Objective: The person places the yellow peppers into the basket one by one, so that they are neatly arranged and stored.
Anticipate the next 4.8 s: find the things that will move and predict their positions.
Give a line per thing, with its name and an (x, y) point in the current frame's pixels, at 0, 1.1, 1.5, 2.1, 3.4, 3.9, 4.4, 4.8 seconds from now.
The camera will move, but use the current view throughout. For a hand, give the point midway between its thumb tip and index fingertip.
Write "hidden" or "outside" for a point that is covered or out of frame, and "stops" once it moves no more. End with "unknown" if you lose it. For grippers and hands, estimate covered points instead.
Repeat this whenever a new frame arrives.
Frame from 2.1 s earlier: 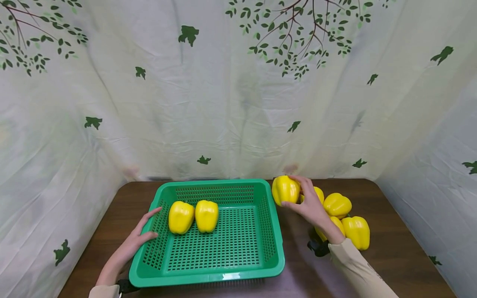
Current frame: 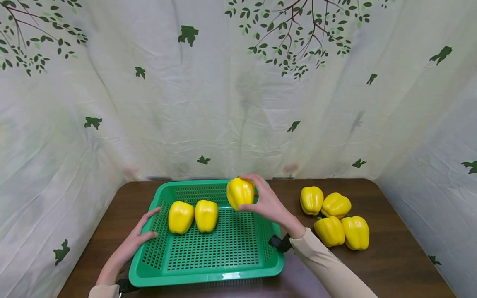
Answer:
yellow bell pepper: (240, 193) (228, 200) (228, 203) (227, 208) (227, 213) stops
right hand: (232, 193) (219, 199) (218, 202) (217, 207) (217, 212) (217, 208) (219, 200) (225, 194)

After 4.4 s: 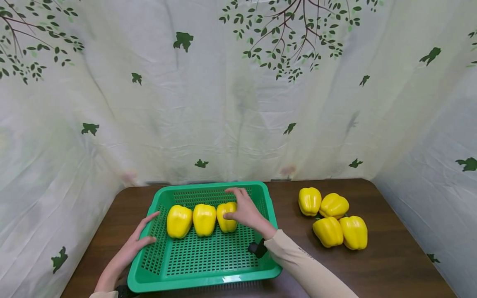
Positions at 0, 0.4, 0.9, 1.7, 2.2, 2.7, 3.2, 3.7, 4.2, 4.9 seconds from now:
yellow bell pepper: (309, 201) (309, 201) (309, 201) (309, 201) (309, 201) (309, 201) (309, 201) (310, 200) (300, 203) (297, 204)
right hand: (217, 203) (223, 197) (240, 191) (262, 190) (273, 188) (287, 189) (296, 192) (300, 195) (294, 201) (291, 203)

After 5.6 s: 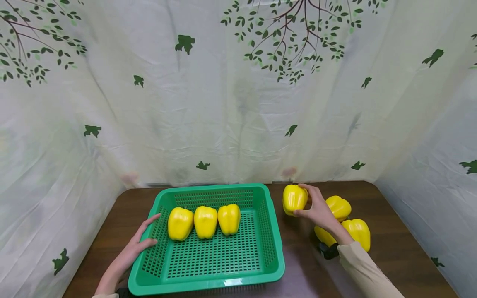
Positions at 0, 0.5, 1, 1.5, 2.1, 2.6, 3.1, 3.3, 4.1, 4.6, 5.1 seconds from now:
yellow bell pepper: (295, 199) (291, 198) (281, 198) (263, 202) (245, 205) (227, 214) (207, 224) (201, 227) (185, 241) (182, 247) (182, 249)
right hand: (289, 199) (286, 197) (276, 197) (259, 200) (241, 204) (222, 211) (202, 221) (195, 224) (178, 238) (175, 244) (175, 245)

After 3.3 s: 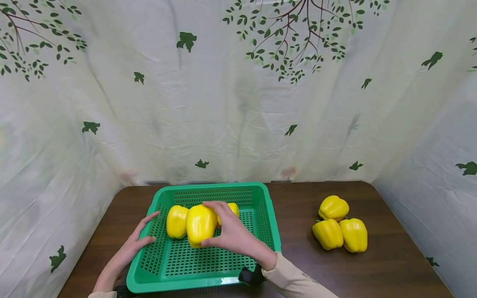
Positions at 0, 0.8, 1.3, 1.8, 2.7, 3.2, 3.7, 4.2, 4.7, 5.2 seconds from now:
yellow bell pepper: (201, 225) (184, 239) (181, 244) (181, 246) (176, 253) (174, 256) (174, 259) stops
right hand: (195, 222) (178, 236) (174, 242) (174, 244) (170, 251) (168, 254) (168, 257) (170, 254) (178, 245) (192, 235)

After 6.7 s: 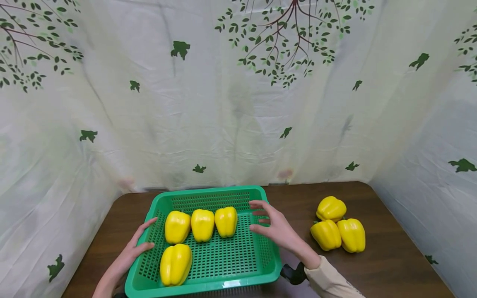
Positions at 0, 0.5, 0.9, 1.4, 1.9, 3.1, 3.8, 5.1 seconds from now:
yellow bell pepper: (326, 235) (326, 235) (326, 235) (326, 235) (326, 235) (321, 235) (302, 225) (297, 224)
right hand: (242, 214) (255, 213) (267, 213) (282, 212) (298, 215) (305, 225) (291, 215) (289, 222)

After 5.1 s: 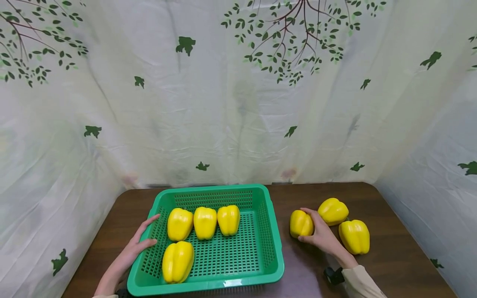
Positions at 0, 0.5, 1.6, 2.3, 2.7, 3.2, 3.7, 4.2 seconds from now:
yellow bell pepper: (301, 224) (300, 216) (259, 221) (230, 229) (214, 240) (205, 248) (203, 252) (204, 255)
right hand: (292, 222) (290, 213) (248, 218) (220, 229) (205, 239) (195, 247) (193, 251) (193, 254)

